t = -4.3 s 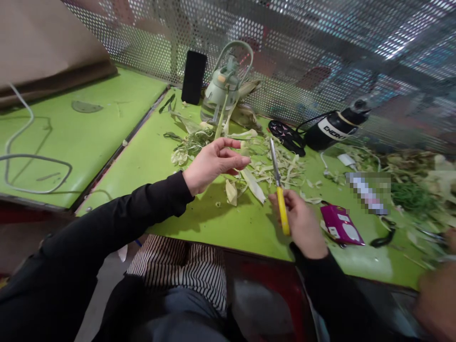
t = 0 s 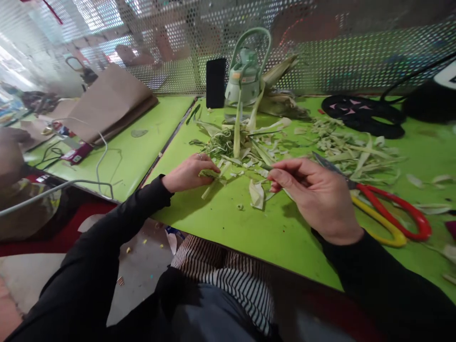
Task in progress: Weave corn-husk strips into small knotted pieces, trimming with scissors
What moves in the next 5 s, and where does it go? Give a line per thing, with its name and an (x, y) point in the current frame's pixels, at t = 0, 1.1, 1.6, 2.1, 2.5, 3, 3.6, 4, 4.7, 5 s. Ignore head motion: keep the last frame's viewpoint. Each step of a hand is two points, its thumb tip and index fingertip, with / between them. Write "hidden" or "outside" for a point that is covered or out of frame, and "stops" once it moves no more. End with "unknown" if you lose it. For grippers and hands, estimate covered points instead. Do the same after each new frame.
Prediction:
small knotted corn-husk piece: (215, 177) (265, 175) (260, 177) (260, 178) (260, 176) (256, 173) (256, 177) (255, 180) (256, 183) (255, 185)
left hand: (213, 179)/(218, 173) (258, 177)/(257, 173) (262, 182)/(258, 176) (262, 185)/(259, 175) (267, 181)/(263, 175) (269, 180)/(255, 176) (265, 186)/(261, 178) (263, 191)/(258, 182) (264, 194)/(263, 175) (261, 198)/(262, 176)
right hand: (269, 173)/(268, 171) (272, 177)/(271, 173) (270, 179)/(264, 176) (270, 180)/(265, 178) (269, 182)/(264, 179) (274, 187)/(259, 174) (269, 185)/(263, 182) (266, 185)/(266, 185) (263, 182)/(267, 186) (262, 183)/(267, 186)

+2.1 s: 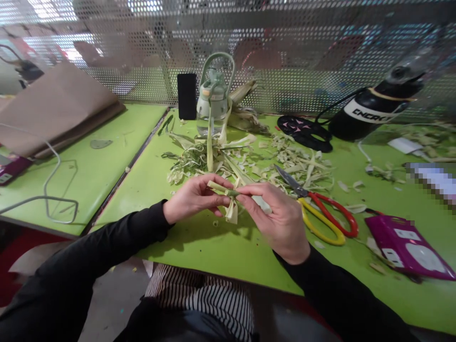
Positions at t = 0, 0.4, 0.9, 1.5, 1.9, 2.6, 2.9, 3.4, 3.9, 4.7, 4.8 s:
left hand: (233, 201)/(231, 189) (237, 199)/(234, 190) (239, 197)/(226, 191) (236, 204)/(232, 194) (234, 208)/(230, 198) (235, 210)/(233, 190) (233, 214)/(233, 191) (235, 204)/(230, 184) (236, 207)/(229, 198) (233, 195)/(224, 189) (233, 194)/(224, 189)
right hand: (240, 196)/(236, 194) (239, 198)/(235, 195) (244, 202)/(230, 192) (239, 202)/(234, 199) (237, 201)/(236, 201) (234, 198)/(238, 201) (233, 199)/(238, 201) (235, 195)/(238, 198) (237, 201)/(238, 205) (238, 197)/(246, 189) (238, 197)/(245, 194)

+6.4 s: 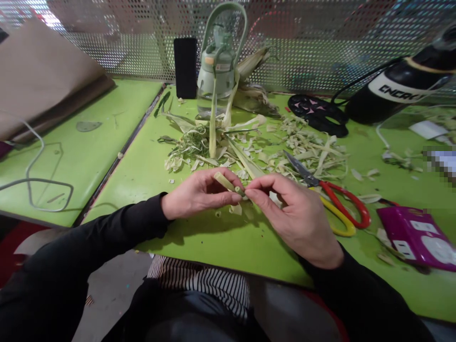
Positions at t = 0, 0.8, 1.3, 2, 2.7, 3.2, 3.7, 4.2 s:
small knotted corn-husk piece: (237, 190) (233, 197) (227, 203) (231, 211) (232, 193) (232, 207) (231, 193) (231, 192)
left hand: (246, 201)/(240, 191) (247, 209)/(239, 194) (239, 219)/(234, 204) (239, 231)/(237, 209) (245, 209)/(241, 193) (241, 220)/(239, 207) unknown
right hand: (248, 189)/(249, 191) (245, 191)/(246, 194) (236, 214)/(239, 215) (241, 215)/(252, 234) (241, 199)/(245, 215) (242, 213)/(251, 232) (243, 193)/(242, 199) (240, 196)/(241, 203)

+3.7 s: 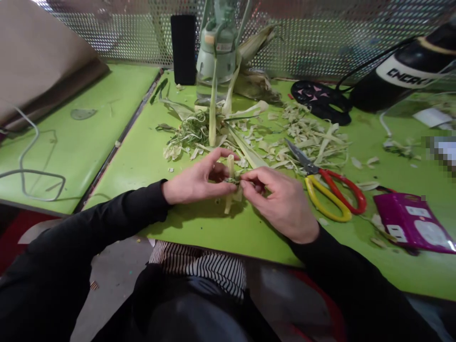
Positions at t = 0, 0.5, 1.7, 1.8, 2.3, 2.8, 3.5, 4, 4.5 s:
small knotted corn-husk piece: (232, 181) (232, 180) (203, 143) (202, 144) (211, 156) (207, 149) (209, 154) (207, 154) (206, 151)
right hand: (244, 180)/(243, 186) (241, 183)/(242, 190) (297, 187)/(303, 191) (297, 181)/(306, 186) (282, 150)/(293, 149) (276, 150)/(273, 145) (330, 158)/(327, 160) (311, 131)/(315, 134) (308, 108)/(322, 106)

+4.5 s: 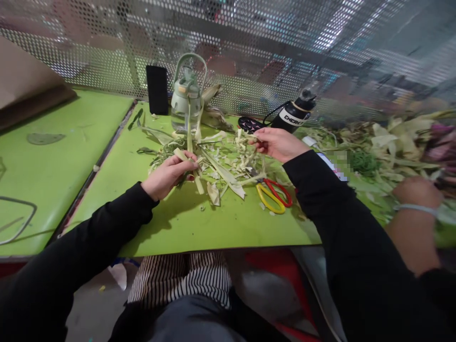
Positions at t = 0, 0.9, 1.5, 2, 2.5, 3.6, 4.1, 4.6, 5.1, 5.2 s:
small knotted corn-husk piece: (191, 167) (188, 162) (174, 148) (170, 143) (184, 153) (197, 165) (193, 171) (215, 183) (207, 175) (207, 175)
long broad pale corn-husk leaf: (229, 180) (227, 176) (222, 160) (242, 156) stops
thin corn-husk tying strip: hidden hidden hidden (219, 154) (217, 131) (216, 162) (211, 175) (221, 175) (221, 179) (217, 182)
left hand: (199, 165)/(194, 162) (194, 158)/(189, 155) (178, 142)/(172, 139) (175, 137)/(167, 135) (189, 148)/(185, 145) (203, 162)/(201, 158) (199, 167)/(197, 163) (228, 192)/(219, 182) (213, 169)/(215, 168) (212, 170)/(214, 170)
right hand: (250, 137)/(257, 136) (228, 174)/(223, 163) (218, 156)/(215, 158) (220, 153)/(220, 156) (227, 116)/(224, 122) (219, 166)/(213, 163) (218, 177)/(216, 181) (219, 170)/(222, 175) (222, 183)/(225, 192) (224, 191)/(223, 201)

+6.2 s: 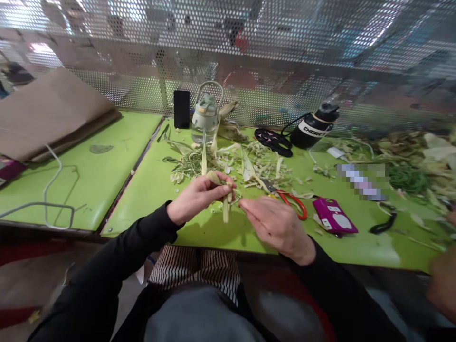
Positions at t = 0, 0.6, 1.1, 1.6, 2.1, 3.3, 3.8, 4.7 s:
small knotted corn-husk piece: (226, 194) (230, 205) (231, 198) (225, 201) (222, 196) (226, 209) (228, 211) (212, 216)
thin corn-husk tying strip: (236, 200) (235, 201) (241, 193) (240, 183) (228, 194) (226, 203) (231, 205) (215, 222)
left hand: (233, 187)/(232, 188) (241, 218)/(243, 194) (236, 191)/(234, 191) (232, 194)/(230, 194) (223, 185)/(221, 188) (220, 200)/(221, 201) (223, 203)/(225, 203) (208, 220)/(211, 220)
right hand: (244, 207)/(233, 208) (233, 201)/(235, 208) (272, 182)/(269, 202) (250, 182)/(247, 180) (227, 196)/(231, 196) (229, 207)/(223, 203) (236, 206)/(237, 214) (220, 224)/(220, 226)

